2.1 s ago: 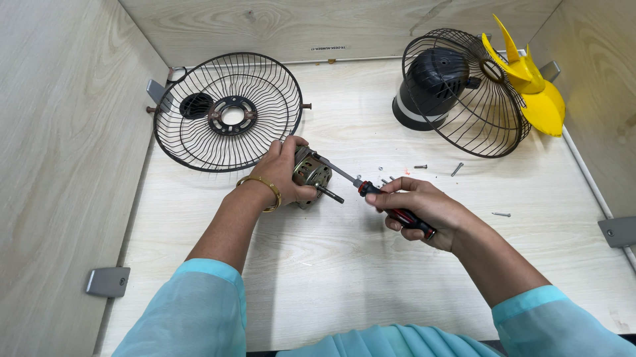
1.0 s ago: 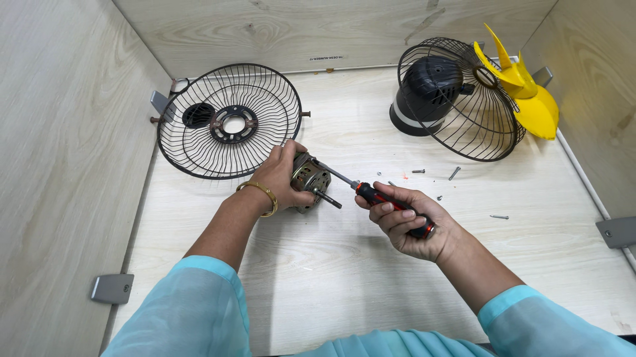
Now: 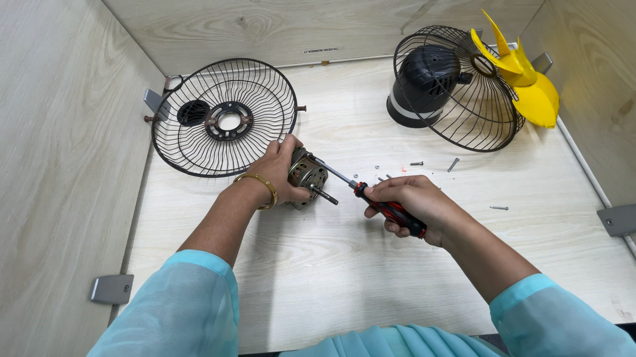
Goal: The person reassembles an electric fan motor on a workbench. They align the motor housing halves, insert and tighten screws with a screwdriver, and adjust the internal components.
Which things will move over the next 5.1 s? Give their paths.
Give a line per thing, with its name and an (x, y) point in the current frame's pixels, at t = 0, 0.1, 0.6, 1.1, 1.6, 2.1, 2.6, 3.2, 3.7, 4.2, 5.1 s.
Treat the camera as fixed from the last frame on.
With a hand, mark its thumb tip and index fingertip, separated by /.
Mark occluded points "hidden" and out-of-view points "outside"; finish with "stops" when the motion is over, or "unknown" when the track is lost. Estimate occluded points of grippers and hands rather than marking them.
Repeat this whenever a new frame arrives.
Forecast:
metal fan motor: (308, 176) (307, 175) (307, 174) (307, 174) (308, 178) (307, 183) (293, 177) (286, 188) (286, 188) (281, 188) (267, 177)
red and black screwdriver: (376, 200) (375, 200) (376, 203) (368, 198) (358, 201) (349, 204) stops
long silver bolt: hidden hidden (392, 178) (392, 178) (392, 178) (394, 177) (355, 155) (300, 181) (298, 180) hidden hidden
left hand: (306, 204)/(300, 150) (306, 206)/(300, 151) (309, 206)/(300, 151) (320, 204)/(290, 147) (333, 195)/(289, 152) (325, 187)/(283, 136) (309, 195)/(268, 138) (316, 192)/(291, 164) (316, 195)/(286, 162) (311, 208)/(283, 162) (276, 195)/(267, 205)
right hand: (369, 190)/(368, 202) (370, 188)/(370, 202) (374, 189)/(370, 207) (365, 211)/(375, 208) (361, 201)/(375, 195) (399, 187)/(403, 185) (362, 166)/(364, 164) (308, 191)/(311, 187) (303, 184)/(306, 180) (296, 185)/(293, 168) (276, 193)/(290, 156)

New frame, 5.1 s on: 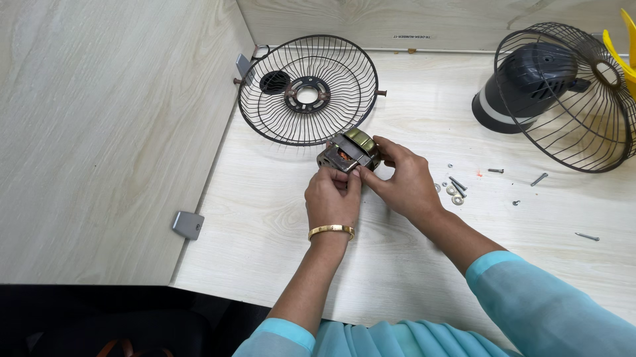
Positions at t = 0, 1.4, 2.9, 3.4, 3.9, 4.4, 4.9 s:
metal fan motor: (350, 155) (363, 159) (367, 152) stops
left hand: (357, 174)/(345, 183) (375, 180)/(350, 165) (384, 172)/(360, 167) (386, 174)/(364, 170) (384, 173)/(363, 170) (383, 172)/(360, 167) (384, 173)/(358, 163)
right hand: (357, 172)/(376, 137) (431, 179)/(433, 175) (387, 165)/(388, 169) (387, 164)/(392, 168) (390, 151)/(394, 155) (391, 163)/(392, 156) (392, 166)/(395, 161)

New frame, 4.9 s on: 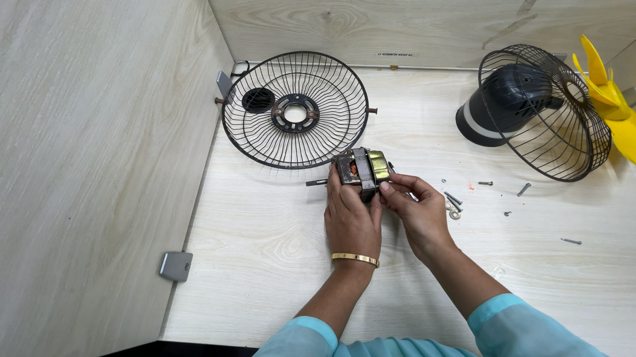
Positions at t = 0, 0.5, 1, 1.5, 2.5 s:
right hand: (385, 186)/(386, 180) (379, 193)/(389, 152) (380, 189)/(373, 164) (381, 196)/(372, 165) (381, 202)/(376, 171)

